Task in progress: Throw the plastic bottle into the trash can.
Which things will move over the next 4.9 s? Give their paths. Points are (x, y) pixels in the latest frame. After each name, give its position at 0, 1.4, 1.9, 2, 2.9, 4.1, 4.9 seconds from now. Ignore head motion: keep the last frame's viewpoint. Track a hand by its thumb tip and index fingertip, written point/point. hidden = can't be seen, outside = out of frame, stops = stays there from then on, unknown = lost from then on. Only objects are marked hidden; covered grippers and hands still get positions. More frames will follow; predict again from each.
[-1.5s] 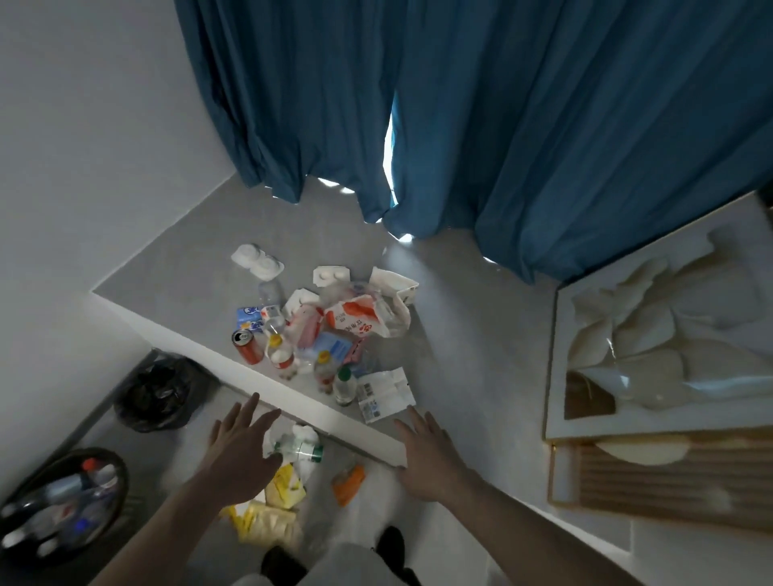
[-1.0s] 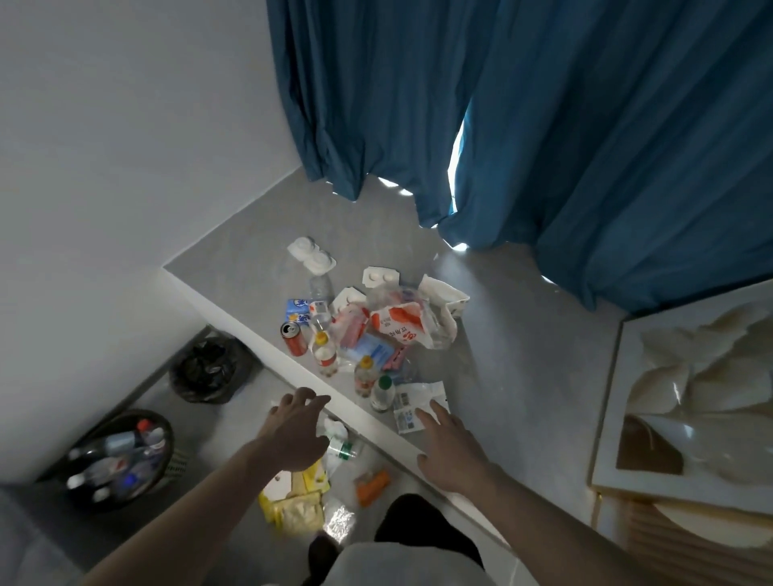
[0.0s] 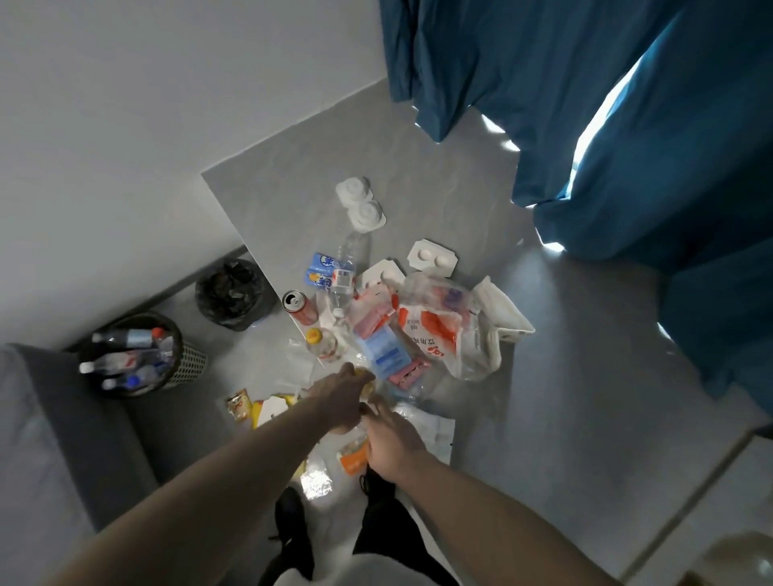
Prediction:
yellow-capped clear bottle with red label: (366, 391) (301, 463) (206, 525) (189, 538) outside (8, 351) (115, 337)
green-capped clear water bottle: (368, 414) (387, 467) (298, 520) (280, 536) (165, 472) (71, 370) (135, 349)
left hand: (366, 407)/(374, 370) (276, 487)/(293, 461) outside/(164, 554) outside/(139, 573) outside outside (81, 332)/(80, 331)
right hand: (366, 443)/(358, 410) (385, 490)/(388, 472) (274, 564)/(285, 536) outside/(262, 558) (102, 501)/(110, 478) (17, 370)/(18, 357) (113, 350)/(112, 340)

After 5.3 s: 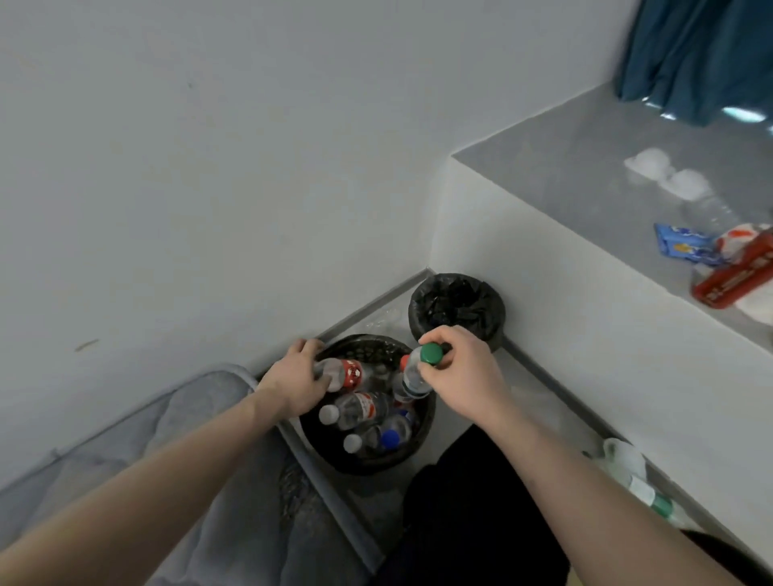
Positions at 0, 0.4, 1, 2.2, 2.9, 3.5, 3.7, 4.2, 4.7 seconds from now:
yellow-capped clear bottle with red label: (347, 375) (346, 363) (338, 360) stops
green-capped clear water bottle: (418, 372) (391, 379) (356, 388) (386, 389) stops
green-capped clear water bottle: (634, 487) (634, 487) (634, 487) (634, 487) (634, 487) (634, 487) (634, 487) (621, 494) (672, 460)
white plastic bag with green print: (624, 459) (624, 459) (624, 459) (624, 459) (624, 459) (624, 459) (624, 459) (608, 481) (624, 486)
left hand: (326, 378)/(318, 348) (323, 356)/(320, 342) (318, 329)/(313, 339) (566, 369)/(581, 347) (635, 463)/(637, 447) (627, 426)/(630, 412) (620, 424)/(626, 412) (627, 422)/(636, 412) (656, 424)/(662, 412)
right hand: (421, 367)/(419, 347) (385, 370)/(377, 343) (349, 394)/(347, 359) (686, 451)/(693, 412) (747, 576)/(743, 541) (634, 506)/(635, 464) (630, 491)/(635, 461) (616, 520)/(630, 506) (661, 457)/(688, 450)

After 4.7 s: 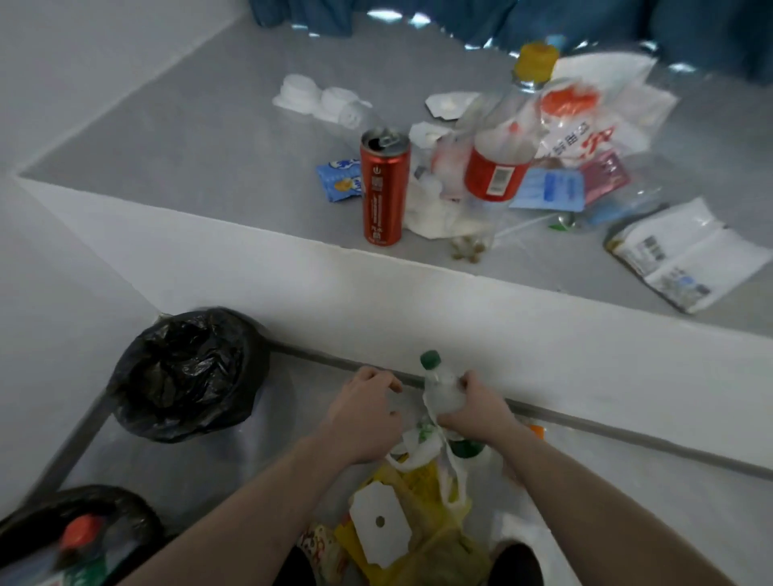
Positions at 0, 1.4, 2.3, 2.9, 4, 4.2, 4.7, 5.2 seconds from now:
green-capped clear water bottle: (449, 405) (579, 351) outside (78, 556) (102, 537) (102, 537) (61, 549) outside
yellow-capped clear bottle with red label: (496, 169) (486, 245) outside outside (40, 529) (57, 518) outside outside
white plastic bag with green print: (432, 449) (439, 424) stops
left hand: (396, 406)/(402, 382) (567, 167)/(601, 135) unknown
right hand: (432, 419)/(454, 389) (576, 376)/(618, 323) outside outside/(28, 551) outside/(57, 532) outside/(54, 534) outside outside

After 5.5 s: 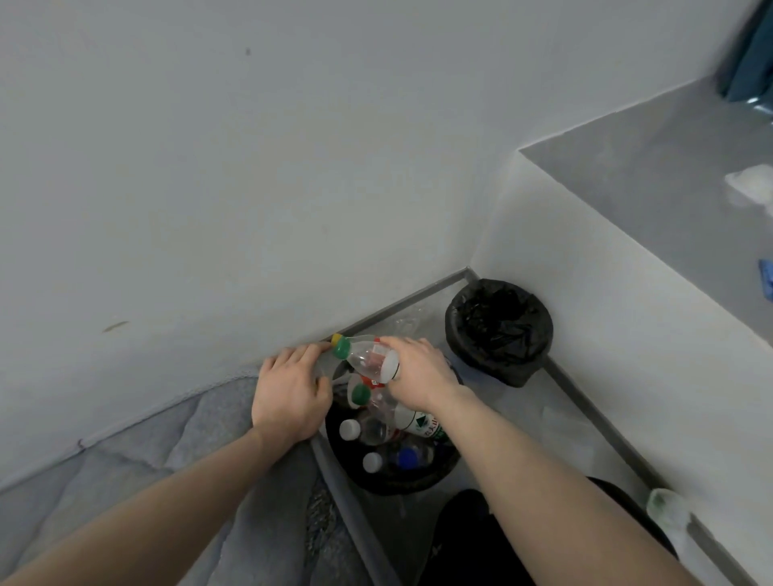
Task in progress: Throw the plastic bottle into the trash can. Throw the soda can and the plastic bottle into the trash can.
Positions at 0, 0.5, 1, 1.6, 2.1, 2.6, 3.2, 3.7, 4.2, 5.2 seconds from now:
left hand: (321, 380)/(327, 349) (326, 380)/(329, 343) (325, 382)/(329, 343) (347, 383)/(346, 332) (698, 456)/(752, 414) outside/(646, 565) outside outside outside outside
right hand: (389, 382)/(381, 338) (393, 388)/(390, 355) (394, 382)/(397, 348) (541, 413)/(551, 362) outside outside outside outside outside outside

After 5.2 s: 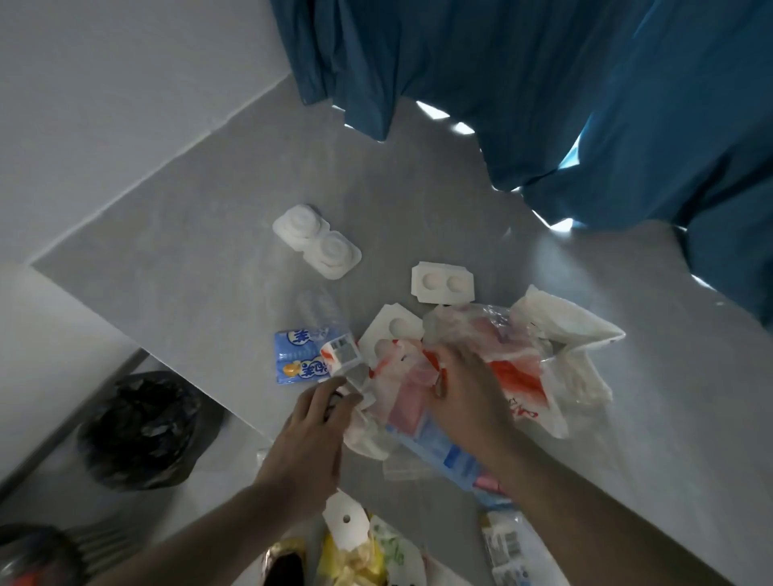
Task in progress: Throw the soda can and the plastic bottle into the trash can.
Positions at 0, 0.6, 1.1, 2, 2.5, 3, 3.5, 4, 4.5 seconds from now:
red soda can: (332, 408) (333, 412) outside outside outside outside outside outside outside
white-capped clear bottle with white and orange label: (337, 347) (338, 355) (342, 477) outside outside outside outside outside outside
left hand: (340, 450)/(361, 402) (332, 434)/(357, 390) outside unknown
right hand: (424, 385)/(430, 353) (361, 399)/(371, 388) (405, 557)/(406, 577) outside outside outside outside outside outside

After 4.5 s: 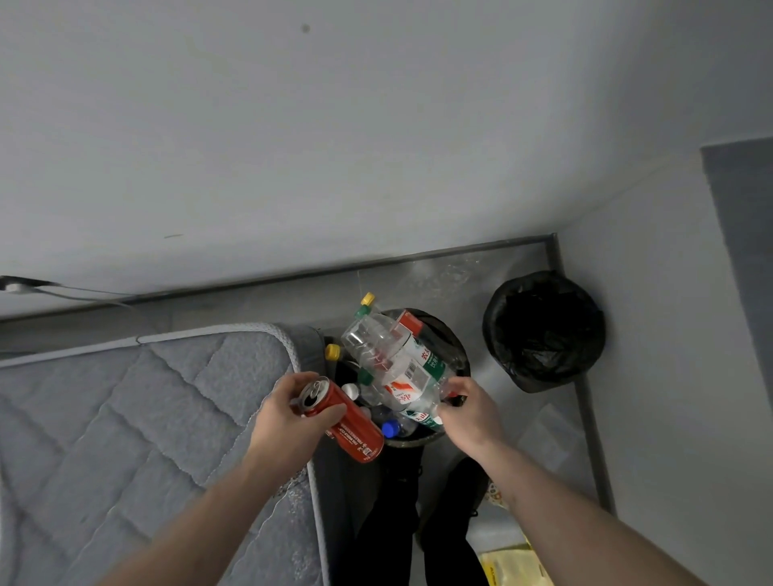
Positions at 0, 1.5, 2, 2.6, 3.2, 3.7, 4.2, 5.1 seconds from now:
red soda can: (343, 420) (432, 330) (433, 325) (418, 395) (372, 427) (381, 423) (372, 419) (385, 428)
left hand: (341, 407)/(322, 377) (304, 359)/(263, 312) (315, 359)/(281, 311) (307, 419)/(298, 369) (300, 458)/(307, 416) (335, 489)/(350, 452) (388, 430)/(378, 427) (381, 517)/(376, 484)
right hand: (437, 405)/(444, 384) (436, 360)/(442, 331) (436, 349)/(439, 322) (409, 431)/(427, 385) (383, 460)/(383, 413) (387, 458)/(387, 416) (384, 466)/(376, 410) (479, 534)/(489, 484)

